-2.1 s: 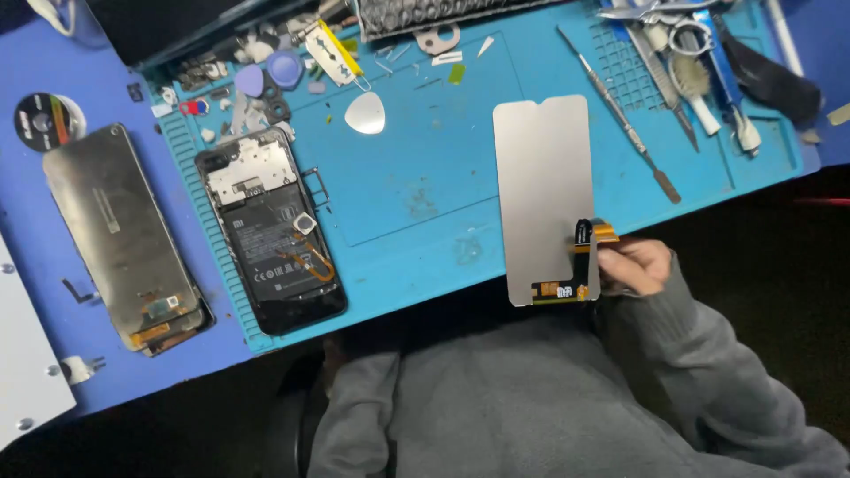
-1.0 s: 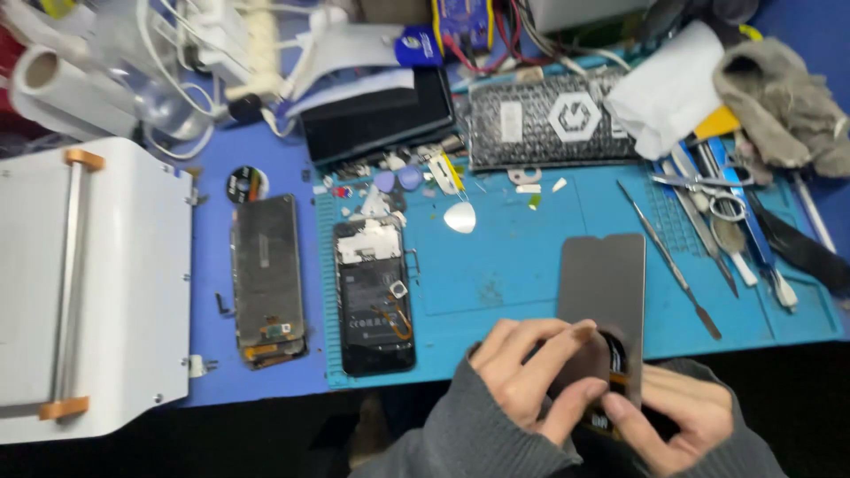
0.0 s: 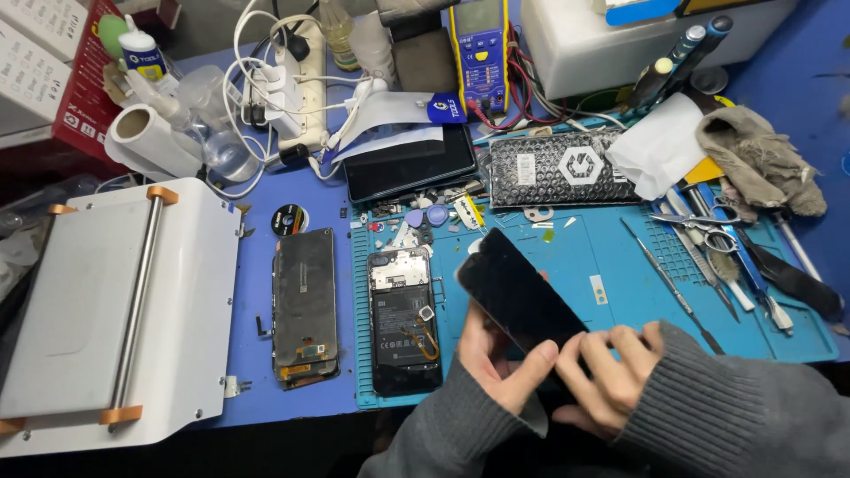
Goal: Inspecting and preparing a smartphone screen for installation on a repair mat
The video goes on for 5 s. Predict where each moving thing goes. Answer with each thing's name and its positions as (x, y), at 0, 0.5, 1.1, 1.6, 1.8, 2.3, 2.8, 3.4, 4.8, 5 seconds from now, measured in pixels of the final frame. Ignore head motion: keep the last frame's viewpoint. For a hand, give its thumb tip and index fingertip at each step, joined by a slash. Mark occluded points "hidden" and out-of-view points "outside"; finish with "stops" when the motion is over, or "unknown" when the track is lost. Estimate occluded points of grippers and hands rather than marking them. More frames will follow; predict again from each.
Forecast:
black smartphone screen with silver back and notch: (534, 313) (556, 337) (573, 309) (552, 312) (539, 305) (527, 299) (519, 305) (528, 300) (525, 283) (530, 284)
left hand: (553, 343)/(522, 277) (562, 379)/(534, 291) (535, 357)/(517, 281) (499, 286)/(501, 289) (488, 279)/(490, 278) (473, 274)/(479, 242) (484, 256)/(490, 261) (506, 254)/(507, 246) (514, 229)/(516, 230) (517, 230)/(517, 229)
right hand: (538, 409)/(582, 343) (675, 324)/(653, 315) (626, 256)/(625, 247) (592, 261)/(592, 251) (587, 259)/(582, 239) (571, 252)/(580, 244) (612, 263)/(578, 224) (570, 249)/(569, 235) (573, 214)/(570, 214) (589, 218)/(572, 210)

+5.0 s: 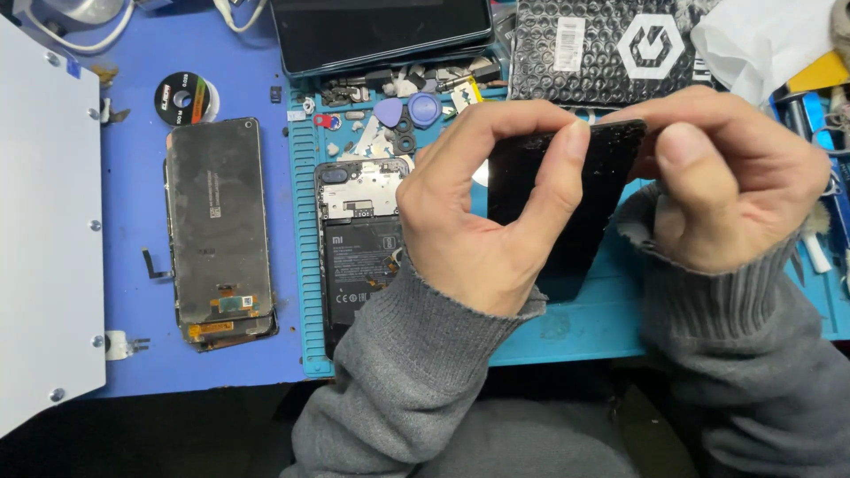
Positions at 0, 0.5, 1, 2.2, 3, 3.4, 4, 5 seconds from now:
left hand: (572, 134)/(568, 133) (570, 133)/(579, 129) (586, 137)/(590, 138) (581, 134)/(573, 142) stops
right hand: (664, 124)/(629, 114) (641, 119)/(622, 116) (631, 140)/(621, 118) (631, 129)/(613, 123) (628, 140)/(608, 127) (629, 137)/(610, 126) (632, 139)/(610, 132) (638, 135)/(611, 128)

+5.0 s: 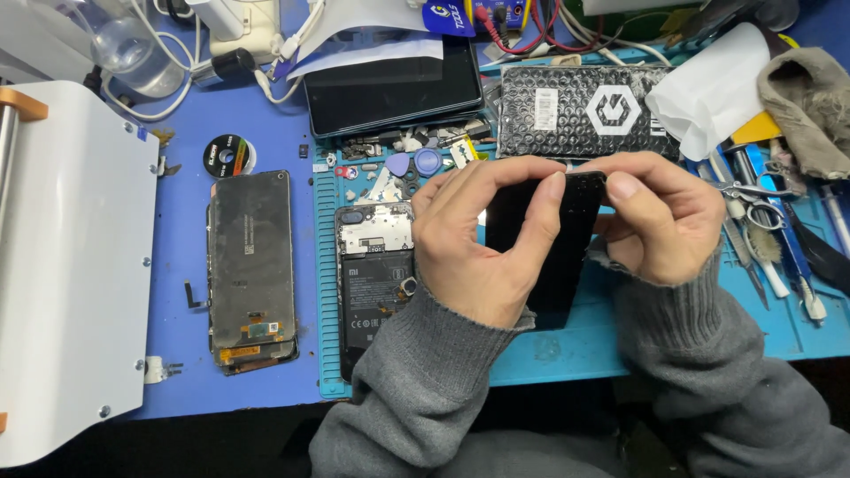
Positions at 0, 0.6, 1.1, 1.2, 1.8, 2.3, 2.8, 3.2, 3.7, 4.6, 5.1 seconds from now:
right hand: (611, 175)/(590, 169) (602, 171)/(584, 169) (602, 183)/(589, 169) (611, 172)/(593, 169) (591, 179)/(587, 171) (607, 186)/(587, 172) (601, 171)/(581, 173) (600, 171)/(576, 175) (590, 175)/(572, 169) (604, 176)/(574, 176) (600, 186)/(575, 174)

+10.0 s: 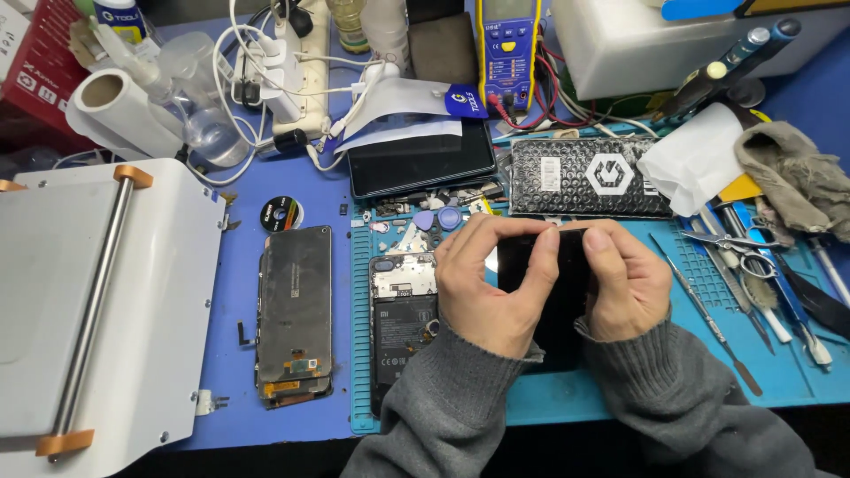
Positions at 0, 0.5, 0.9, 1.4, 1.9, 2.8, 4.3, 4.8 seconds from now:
right hand: (595, 234)/(561, 235) (598, 235)/(561, 234) (608, 242)/(568, 229) (599, 234)/(589, 233) stops

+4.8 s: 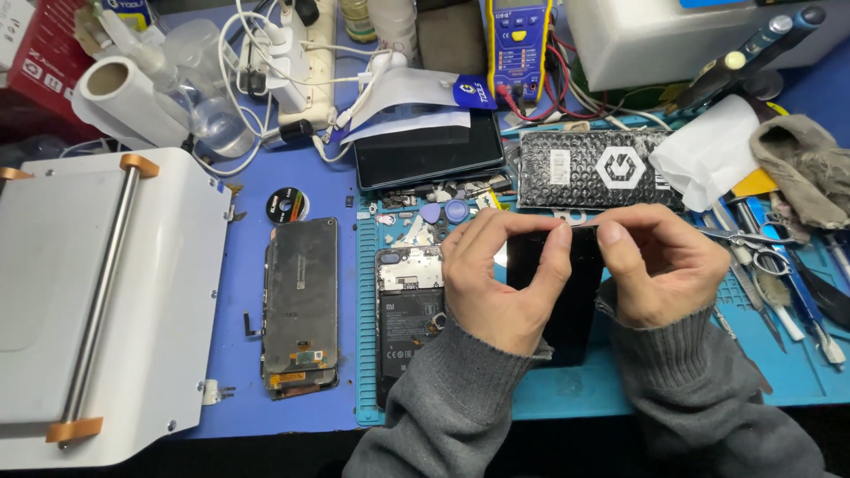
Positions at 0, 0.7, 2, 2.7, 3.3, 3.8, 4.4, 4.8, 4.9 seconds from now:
black smartphone screen with silver back and notch: (560, 300) (559, 297) (554, 296) (550, 292) (555, 297) (557, 288) (611, 301) (604, 299) (604, 298)
left hand: (560, 228)/(557, 236) (561, 224)/(557, 233) (555, 227)/(552, 236) (527, 224)/(561, 224) (572, 230)/(575, 224) (525, 316)/(491, 253) (648, 278)/(605, 216) (617, 234)/(610, 236) (611, 230)/(607, 237)
right hand: (609, 224)/(601, 224) (609, 218)/(594, 221) (590, 224)/(573, 226) (573, 248)/(570, 228) (575, 249)/(572, 235) (601, 239)/(594, 240) (649, 254)/(631, 240) (640, 253)/(622, 235) (636, 252)/(622, 240)

